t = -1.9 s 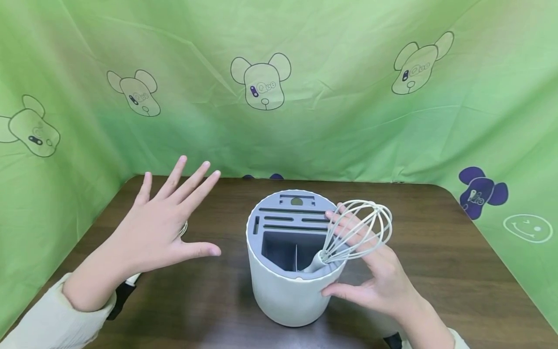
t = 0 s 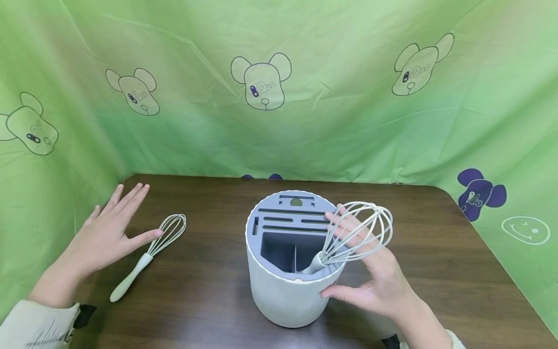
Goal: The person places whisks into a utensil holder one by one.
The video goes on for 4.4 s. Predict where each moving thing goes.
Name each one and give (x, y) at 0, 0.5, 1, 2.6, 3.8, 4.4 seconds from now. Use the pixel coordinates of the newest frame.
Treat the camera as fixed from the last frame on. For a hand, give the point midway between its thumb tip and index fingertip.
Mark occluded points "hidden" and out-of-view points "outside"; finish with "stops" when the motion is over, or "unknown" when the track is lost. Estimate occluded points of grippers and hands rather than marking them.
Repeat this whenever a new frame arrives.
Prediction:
left hand: (169, 207) (165, 220) (165, 232) (164, 263) stops

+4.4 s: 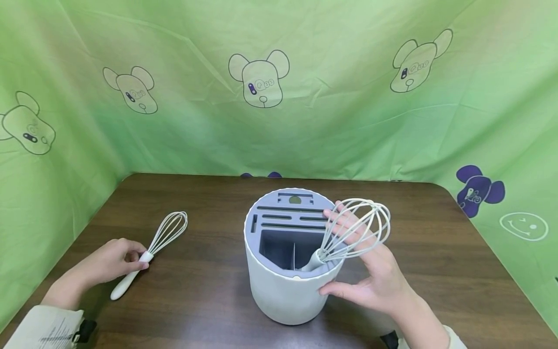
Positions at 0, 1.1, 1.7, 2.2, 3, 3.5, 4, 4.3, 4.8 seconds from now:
small white whisk: (150, 253) (161, 253) (176, 253) (180, 252) (188, 245) (200, 240) (212, 235) (215, 230) (223, 219)
left hand: (165, 265) (177, 263) (191, 263) (195, 262) (204, 256) (215, 250) (228, 246) (231, 240) (238, 232)

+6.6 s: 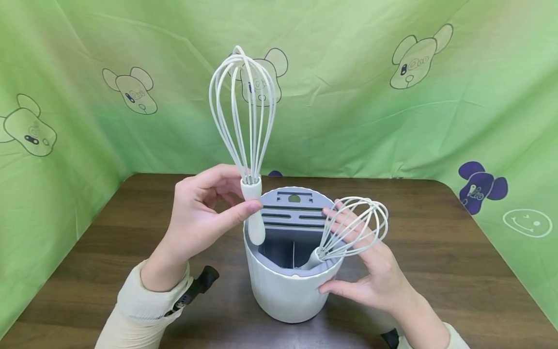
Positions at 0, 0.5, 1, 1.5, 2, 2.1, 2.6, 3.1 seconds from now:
small white whisk: (251, 182) (262, 198) (274, 221) (273, 234) (279, 247) (279, 248) (282, 256) (288, 262)
left hand: (270, 194) (281, 209) (292, 231) (290, 244) (298, 253) (298, 254) (301, 250) unknown

